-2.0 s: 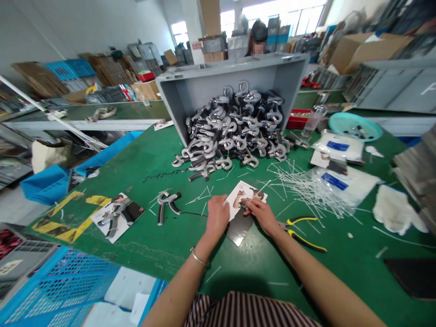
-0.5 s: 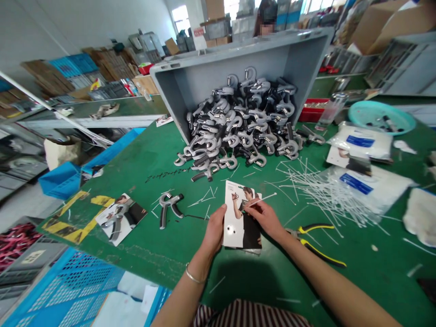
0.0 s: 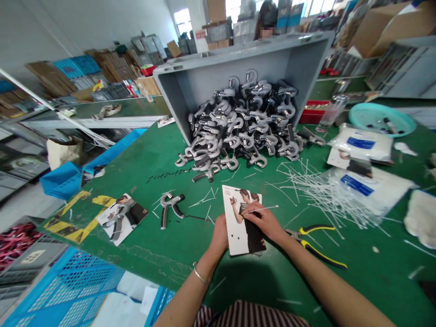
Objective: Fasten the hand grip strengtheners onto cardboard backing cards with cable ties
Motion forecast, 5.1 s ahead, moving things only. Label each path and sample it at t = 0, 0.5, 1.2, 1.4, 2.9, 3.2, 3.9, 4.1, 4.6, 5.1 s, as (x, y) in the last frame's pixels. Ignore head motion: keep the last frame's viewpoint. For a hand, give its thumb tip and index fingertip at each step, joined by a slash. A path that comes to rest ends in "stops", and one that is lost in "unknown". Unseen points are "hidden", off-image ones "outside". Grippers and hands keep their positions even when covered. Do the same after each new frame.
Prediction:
printed cardboard backing card: (243, 221) (245, 225) (242, 225) (242, 224) (245, 226) (252, 224) (236, 225) (242, 227) (242, 215) (255, 229)
white cable tie: (263, 209) (244, 212) (244, 219) (244, 218) hidden hidden hidden hidden hidden hidden
white cable tie: hidden hidden hidden hidden (277, 191) (278, 195) (280, 206) (281, 210) (268, 200) (267, 208)
left hand: (239, 220)/(240, 223) (230, 243)/(241, 234) (238, 229)/(244, 227) (238, 229)/(243, 227) (231, 220)/(230, 210) (246, 224)/(249, 212) (252, 240)/(258, 239) (216, 234)/(220, 229) (227, 208)/(223, 204) (242, 211)/(240, 206)
right hand: (246, 214)/(244, 215) (247, 214)/(246, 214) (249, 218)/(246, 219) (249, 218)/(245, 218) (286, 195)/(287, 198) (266, 214)/(266, 212) unknown

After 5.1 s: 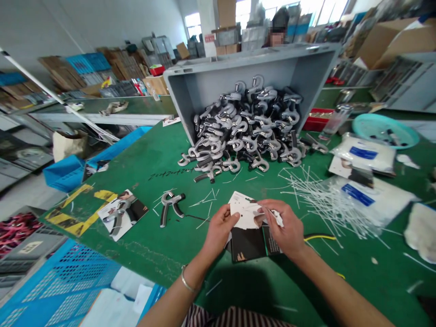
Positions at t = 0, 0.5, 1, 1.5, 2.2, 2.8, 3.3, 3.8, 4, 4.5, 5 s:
printed cardboard backing card: (255, 233) (261, 234) (263, 233) (260, 236) (258, 232) (252, 243) (249, 251) (253, 255) (252, 257) (251, 257) (244, 264)
white cable tie: (268, 213) (276, 216) (268, 232) (261, 237) (258, 197) (237, 211) (237, 217) (239, 223) (238, 224) (236, 224) (224, 223)
left hand: (242, 213)/(241, 209) (249, 213)/(246, 206) (254, 213)/(252, 206) (245, 218)/(248, 205) (235, 208)/(239, 207) (224, 227)/(229, 229) (229, 231)/(235, 228) (229, 235)/(234, 235) (228, 238)/(233, 237) (229, 237)/(232, 234) (225, 224)/(224, 220)
right hand: (267, 212)/(264, 208) (278, 214)/(275, 210) (270, 234)/(263, 228) (266, 242)/(258, 239) (248, 203)/(249, 202) (238, 213)/(240, 214) (244, 217)/(239, 218) (246, 222)/(241, 224) (244, 224)/(240, 226) (242, 227)/(238, 228) (231, 237)/(233, 237)

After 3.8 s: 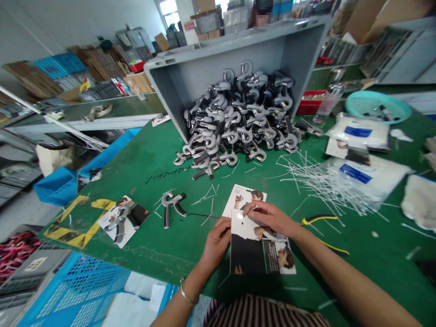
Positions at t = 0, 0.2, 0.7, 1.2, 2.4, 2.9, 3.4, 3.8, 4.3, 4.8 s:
printed cardboard backing card: (260, 244) (259, 246) (258, 246) (251, 254) hidden (238, 217) stops
gray and black hand grip strengthener: (172, 203) (172, 203) (172, 203) (172, 203) (174, 207) (251, 207) (241, 202) (244, 211) stops
white cable tie: (244, 215) (242, 216) (241, 217) (229, 218) hidden hidden hidden hidden hidden hidden
left hand: (235, 229)/(240, 227) (234, 232)/(239, 230) (235, 231)/(237, 227) (230, 218)/(228, 214) unknown
right hand: (250, 214)/(246, 217) (249, 216)/(245, 218) (246, 219)/(243, 220) (237, 230)/(239, 230) (176, 219)/(171, 219) (272, 218)/(267, 208) (253, 212)/(249, 202) (248, 220)/(245, 220) (246, 209)/(246, 212) (244, 215)/(246, 219)

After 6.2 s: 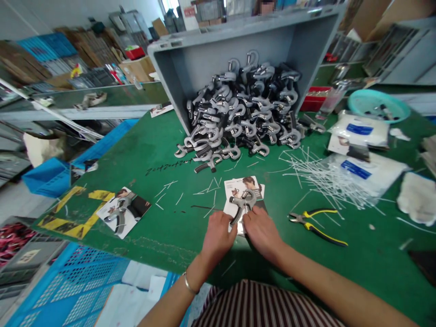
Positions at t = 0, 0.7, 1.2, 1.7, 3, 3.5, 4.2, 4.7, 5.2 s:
printed cardboard backing card: (244, 207) (244, 207) (244, 207) (244, 207) (254, 210) (250, 207) (244, 201) (241, 193) (246, 196)
gray and black hand grip strengthener: (244, 203) (248, 204) (248, 204) (248, 204) (258, 209) (253, 206) (245, 200) (244, 193) (247, 195)
yellow and black cutting pliers: (311, 222) (311, 222) (311, 222) (311, 222) hidden hidden (289, 244) (269, 234) (270, 235)
left hand: (235, 225)/(233, 221) (243, 224)/(247, 223) (245, 223)/(247, 222) (244, 222)/(246, 226) (258, 223)/(250, 220) unknown
right hand: (246, 221)/(247, 224) (251, 222)/(252, 223) (252, 221)/(256, 225) (248, 224)/(250, 223) unknown

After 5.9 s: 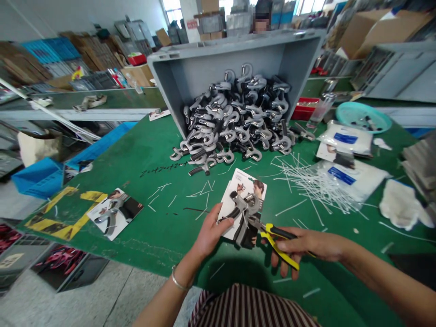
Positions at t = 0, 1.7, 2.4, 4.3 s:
printed cardboard backing card: (242, 208) (95, 220) stops
printed cardboard backing card: (235, 212) (235, 212) (249, 209) (237, 216)
gray and black hand grip strengthener: (245, 214) (94, 219) stops
yellow and black cutting pliers: (272, 237) (321, 235) stops
white cable tie: hidden (282, 204) (258, 204) (250, 202)
left hand: (232, 219)/(230, 205) (182, 210)/(179, 203) (244, 208)/(241, 205) (237, 215)/(236, 209)
right hand: (281, 247)/(269, 244) (296, 202)/(294, 205) (257, 208)/(256, 210) (244, 209)/(244, 212)

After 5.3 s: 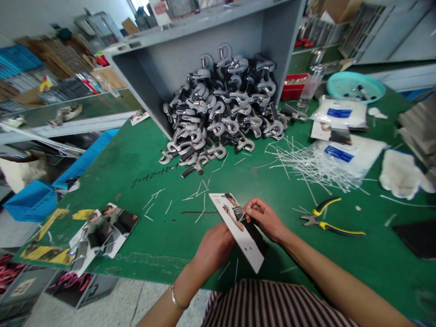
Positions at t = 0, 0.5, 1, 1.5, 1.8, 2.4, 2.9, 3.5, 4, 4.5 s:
printed cardboard backing card: (238, 230) (231, 226) (232, 228) (232, 222) (235, 215) (258, 212) (247, 211) (263, 229) (259, 228) (259, 227)
white cable tie: (243, 213) (236, 218) (234, 220) (235, 222) (242, 213) hidden hidden hidden hidden hidden
white cable tie: hidden hidden hidden hidden hidden (272, 161) (285, 177) (273, 185) (264, 208) (263, 209)
left hand: (237, 237)/(246, 232) (230, 232)/(236, 230) (227, 232)/(229, 234) (231, 225)/(230, 216) (226, 228)/(218, 211) (239, 216)/(235, 206) (223, 206)/(225, 205) (237, 210)/(238, 209) (237, 208)/(239, 206) (238, 208)/(239, 206)
right hand: (247, 209)/(249, 211) (243, 217)/(238, 220) (241, 219)/(236, 221) (237, 223)/(237, 225) (245, 214)/(246, 217) (279, 161)/(280, 163) (285, 174)/(286, 179) (268, 188)/(270, 189) (258, 207)/(254, 206) (257, 209)/(252, 208)

